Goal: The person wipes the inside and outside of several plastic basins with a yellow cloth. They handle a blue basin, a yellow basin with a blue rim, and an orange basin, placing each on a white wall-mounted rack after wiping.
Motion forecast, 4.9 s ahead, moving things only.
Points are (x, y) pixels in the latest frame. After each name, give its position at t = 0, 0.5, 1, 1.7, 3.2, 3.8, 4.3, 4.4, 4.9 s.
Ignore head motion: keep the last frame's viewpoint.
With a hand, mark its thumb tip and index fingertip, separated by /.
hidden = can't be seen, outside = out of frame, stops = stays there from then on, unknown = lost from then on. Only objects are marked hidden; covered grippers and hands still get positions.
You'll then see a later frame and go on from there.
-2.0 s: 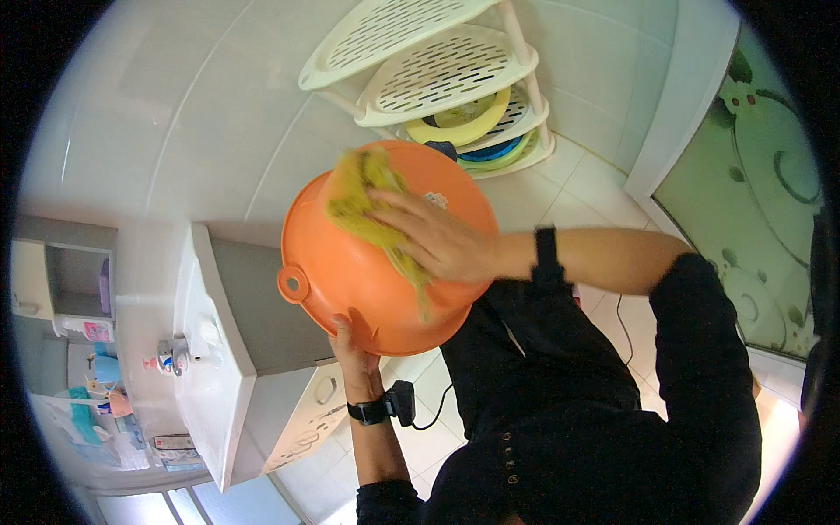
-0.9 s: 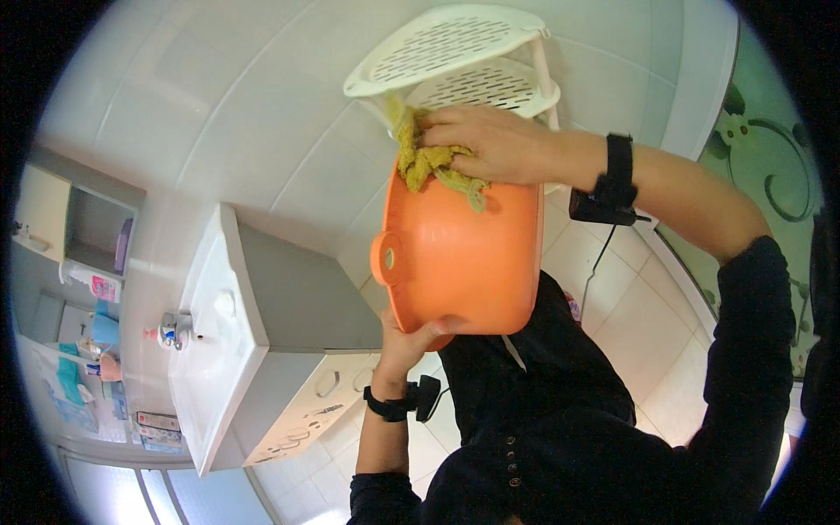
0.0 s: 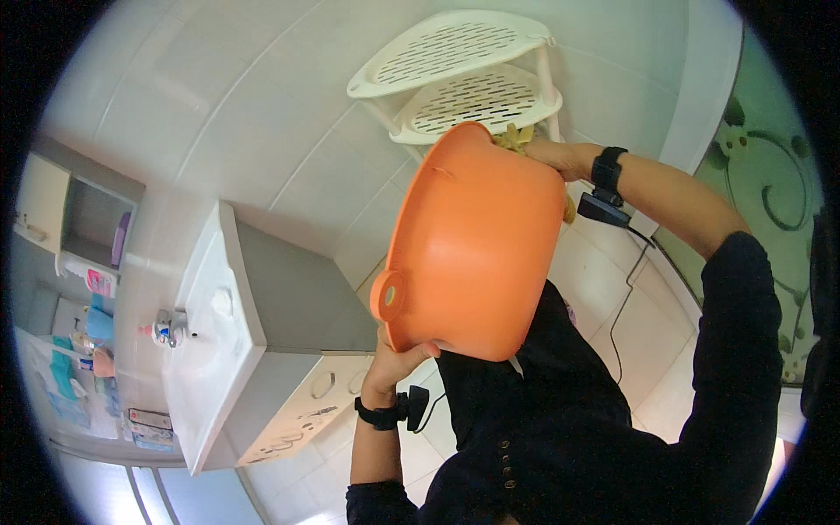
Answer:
orange plastic basin: (470, 243) (462, 254) (463, 228) (478, 234) (468, 214) (450, 217) (450, 216) (462, 208) (438, 210)
yellow cloth: (517, 139) (445, 147) (478, 241) (514, 119) (436, 182) (429, 140) (446, 130) (478, 105) (457, 273)
left hand: (436, 350)/(425, 303) (430, 328)/(421, 293) (433, 320)/(416, 285) (430, 328)/(420, 290) (404, 218)/(419, 239) (389, 239)/(403, 262) (384, 250)/(405, 273) (388, 245)/(408, 275) (366, 225)/(393, 252)
right hand: (494, 156)/(482, 152) (463, 190)/(441, 157) (512, 305)/(482, 289) (525, 140)/(511, 134) (453, 200)/(428, 188) (434, 169)/(426, 146) (466, 156)/(456, 137) (483, 129)/(472, 120) (471, 305)/(460, 301)

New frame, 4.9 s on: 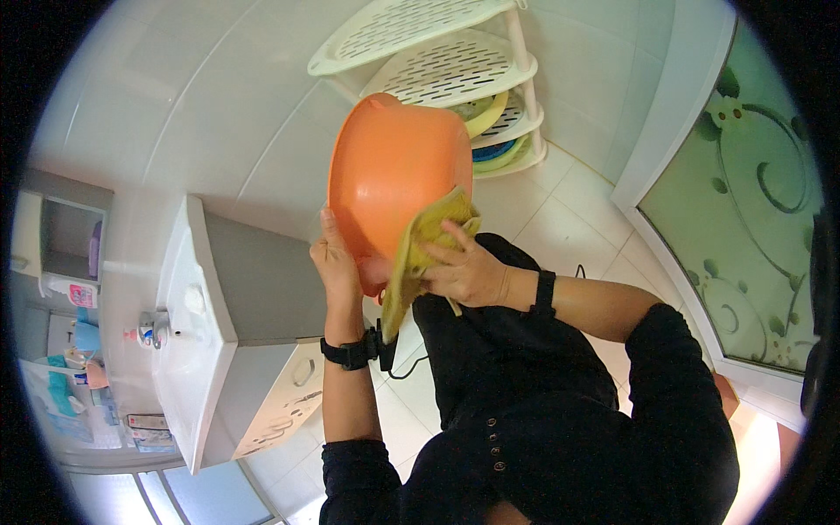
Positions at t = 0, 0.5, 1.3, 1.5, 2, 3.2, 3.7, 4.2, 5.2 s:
orange plastic basin: (399, 188) (413, 196) (408, 207) (409, 210) (420, 206) (421, 204) (412, 199) (401, 207) (402, 197)
yellow cloth: (423, 252) (448, 89) (416, 107) (416, 119) (427, 95) (412, 120) (386, 182) (359, 137) (475, 129)
left hand: (323, 209)/(355, 234) (321, 254)/(355, 267) (331, 262)/(365, 271) (335, 260)/(368, 273) (333, 277)/(370, 285) (365, 203)/(388, 230) (348, 210)/(374, 243) (339, 234)/(361, 260) (338, 271)/(363, 281)
right hand: (439, 286)/(428, 282) (448, 104)/(439, 103) (408, 130)/(409, 114) (408, 158)/(400, 140) (421, 105)/(423, 93) (420, 175)/(410, 148) (402, 192)/(388, 175) (369, 177)/(364, 158) (468, 111)/(453, 116)

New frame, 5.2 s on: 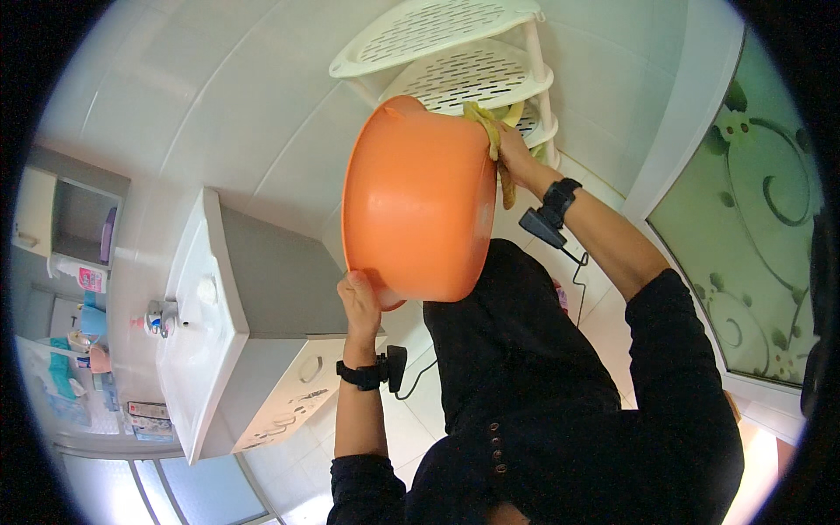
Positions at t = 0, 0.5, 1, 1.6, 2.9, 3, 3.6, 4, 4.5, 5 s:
orange plastic basin: (419, 201) (394, 203) (412, 220) (416, 219) (427, 228) (426, 229) (420, 231) (429, 229) (430, 218) (416, 222)
yellow cloth: (492, 138) (456, 227) (393, 149) (406, 134) (400, 144) (401, 142) (409, 179) (399, 174) (406, 199) (410, 171)
left hand: (353, 270)/(376, 282) (322, 263)/(353, 263) (351, 252)/(373, 262) (354, 265)/(381, 270) (335, 221)/(355, 254) (334, 225)/(356, 258) (348, 214)/(364, 236) (356, 214)/(371, 215) (350, 223)/(372, 244) (337, 232)/(360, 261)
right hand: (486, 119)/(471, 124) (440, 245)/(436, 222) (403, 183)/(402, 169) (436, 151)/(419, 125) (394, 145)/(398, 105) (394, 142)/(398, 103) (444, 212)/(422, 180) (429, 202)/(419, 176) (442, 232)/(405, 216) (421, 190)/(394, 158)

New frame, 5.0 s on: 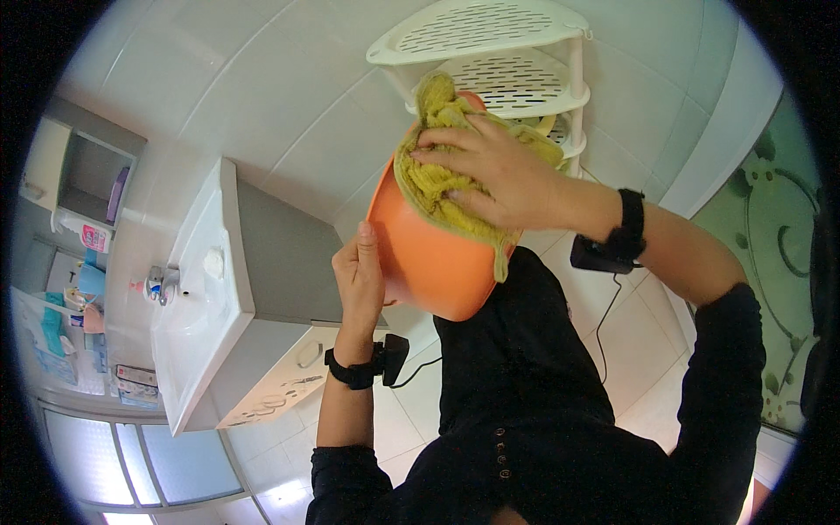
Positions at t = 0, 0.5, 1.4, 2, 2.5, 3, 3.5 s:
orange plastic basin: (446, 223) (441, 210) (456, 207) (453, 230) (458, 237) (458, 228) (447, 208)
yellow cloth: (449, 171) (492, 117) (508, 112) (459, 148) (443, 167) (447, 199) (452, 220)
left hand: (365, 223)/(382, 254) (337, 256)/(362, 275) (320, 262)/(355, 246) (361, 221)/(378, 250) (384, 230)/(399, 233) (382, 228)/(400, 234) (379, 220)/(393, 235)
right hand: (457, 191)/(434, 155) (482, 116)/(472, 108) (497, 113)/(503, 100) (451, 158)/(453, 93) (452, 165)/(431, 94) (458, 244)/(426, 216) (467, 267)/(438, 242)

